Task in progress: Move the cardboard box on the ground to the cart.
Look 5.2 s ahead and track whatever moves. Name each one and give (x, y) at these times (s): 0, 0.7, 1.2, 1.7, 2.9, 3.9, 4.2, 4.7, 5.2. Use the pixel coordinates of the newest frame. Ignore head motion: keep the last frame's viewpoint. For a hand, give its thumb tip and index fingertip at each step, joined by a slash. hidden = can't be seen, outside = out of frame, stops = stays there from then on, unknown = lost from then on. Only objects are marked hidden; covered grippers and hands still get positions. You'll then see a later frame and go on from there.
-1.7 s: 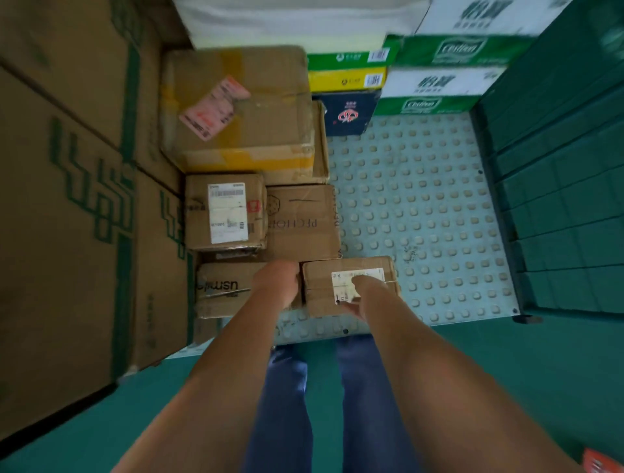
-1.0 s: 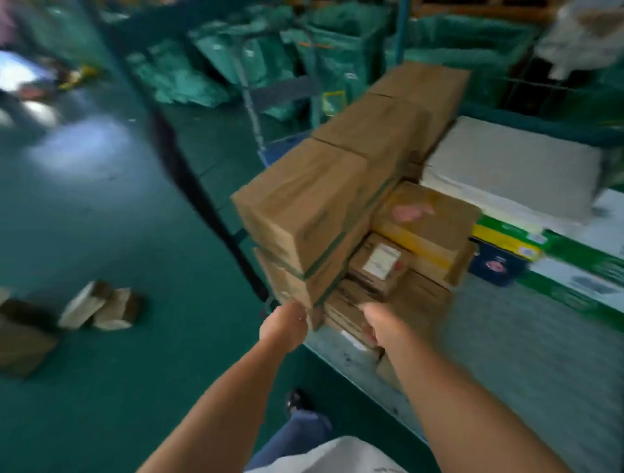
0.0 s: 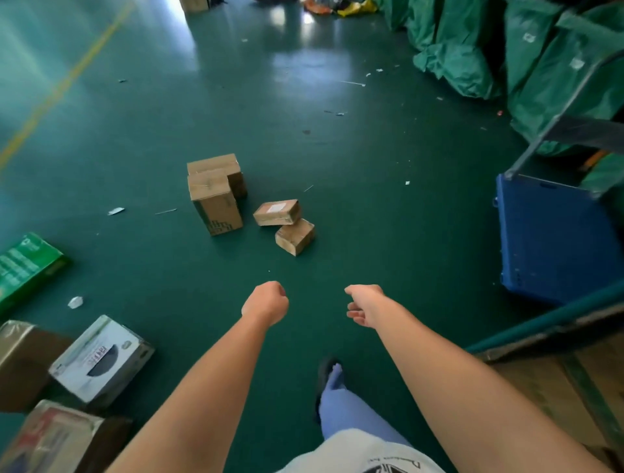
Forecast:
long narrow cardboard box with white label and red print: (277, 213) (277, 213) (277, 213) (277, 213) (270, 217) (276, 226) (274, 225) (279, 219) (289, 186)
small taped cardboard box: (295, 237) (295, 237) (295, 237) (295, 237) (295, 237) (298, 237) (298, 240) (299, 233) (313, 199)
left hand: (273, 297)/(281, 296) (231, 172)/(237, 177) (240, 140)/(245, 146) (261, 170)/(263, 175) (279, 194)/(261, 208) (277, 224)/(278, 210) (276, 223)/(277, 209) (281, 217)/(282, 203) (288, 181)/(295, 169)
right hand: (349, 291)/(353, 297) (277, 167)/(281, 174) (278, 139)/(281, 146) (288, 168)/(289, 171) (272, 217)/(288, 207) (285, 222)/(308, 228) (285, 225)/(308, 230) (288, 218)/(310, 221) (301, 180)/(328, 186)

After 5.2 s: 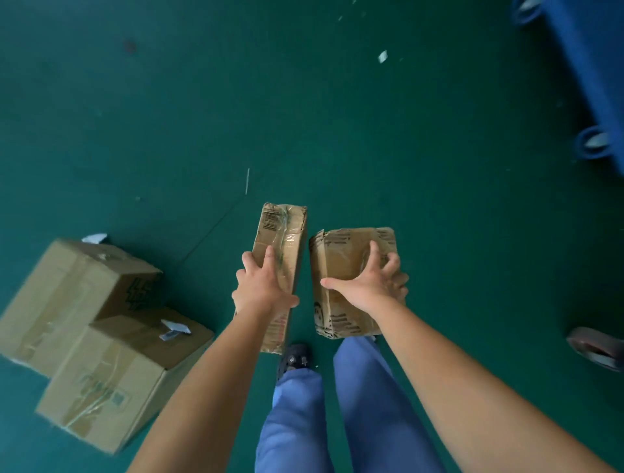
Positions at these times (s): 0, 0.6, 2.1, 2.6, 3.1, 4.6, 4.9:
long narrow cardboard box with white label and red print: (275, 273) (553, 427) outside outside outside outside outside
small taped cardboard box: (355, 281) outside outside outside outside outside outside
left hand: (293, 301)/(269, 246) outside outside outside outside outside outside
right hand: (322, 281)/(375, 242) outside unknown

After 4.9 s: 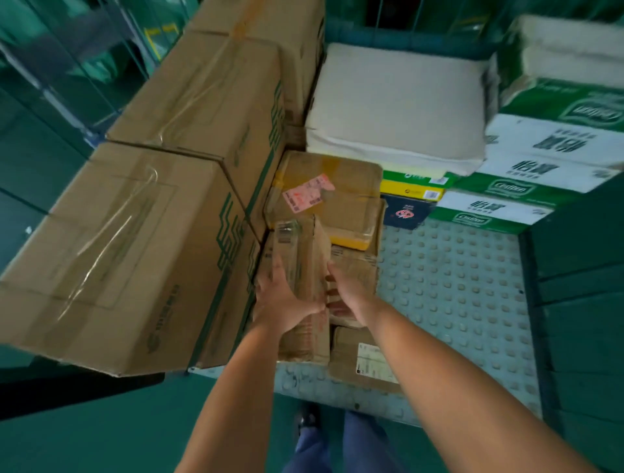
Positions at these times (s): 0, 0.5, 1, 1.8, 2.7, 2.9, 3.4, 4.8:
long narrow cardboard box with white label and red print: (300, 290) (368, 324) (428, 300) (460, 294) (414, 275) (394, 281) (365, 291) (308, 245)
left hand: (327, 309)/(274, 249) (331, 289)/(343, 284) (381, 299)/(385, 307) (415, 323)/(417, 322) (360, 294)/(361, 299) (353, 277)/(352, 293) (346, 283)/(341, 301) (287, 270)/(287, 278)
right hand: (334, 261)/(322, 281) (355, 295)/(399, 288) (456, 282)/(440, 287) (468, 303)/(464, 305) (438, 281)/(439, 280) (423, 291)/(425, 293) (390, 294)/(389, 293) (344, 253)/(362, 244)

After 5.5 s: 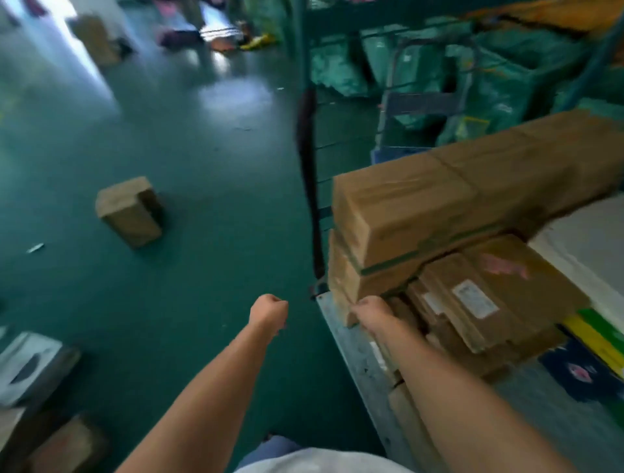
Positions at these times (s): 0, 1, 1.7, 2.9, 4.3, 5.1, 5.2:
cardboard box with green print and peeling barcode label: (130, 218) (130, 218) (130, 218) (124, 222) (106, 245) (98, 174) (103, 163)
left hand: (280, 312)/(286, 314) (48, 285)/(53, 282) (27, 194)/(32, 193) (101, 196)/(104, 201) (79, 218)/(57, 222) (56, 145)/(44, 150) (59, 135)/(47, 139)
right hand: (351, 308)/(354, 316) (119, 258)/(121, 260) (87, 177)/(91, 181) (129, 193)/(133, 198) (111, 218)/(131, 222) (85, 142)/(115, 141) (88, 132)/(116, 134)

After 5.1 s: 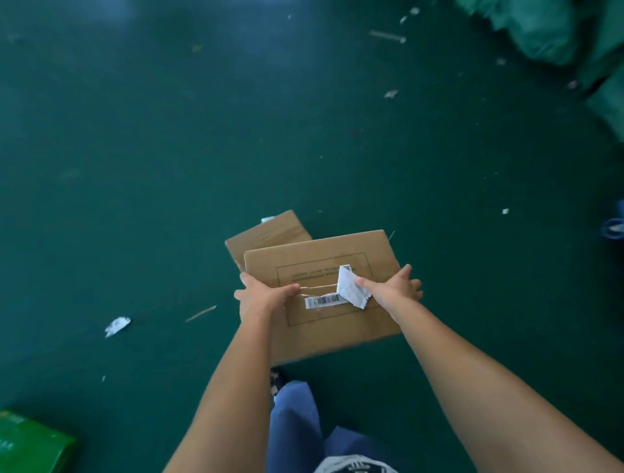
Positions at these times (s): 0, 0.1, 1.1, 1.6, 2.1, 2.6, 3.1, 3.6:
cardboard box with green print and peeling barcode label: (325, 295) (365, 296) outside outside hidden hidden hidden hidden
left hand: (300, 283)/(248, 274) (331, 279)/(272, 262) outside outside unknown
right hand: (362, 275)/(416, 268) (402, 275)/(455, 277) outside unknown

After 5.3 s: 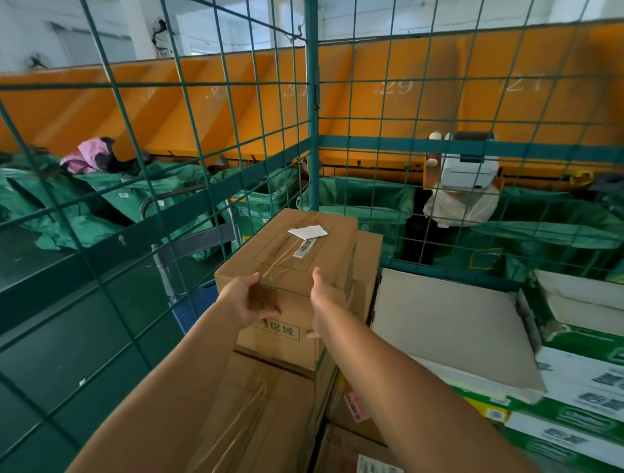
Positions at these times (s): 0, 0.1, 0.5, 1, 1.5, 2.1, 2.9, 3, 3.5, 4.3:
cardboard box with green print and peeling barcode label: hidden (291, 278) (294, 276) (308, 247) (324, 224) (327, 220) (329, 218) (328, 223) (328, 223) hidden

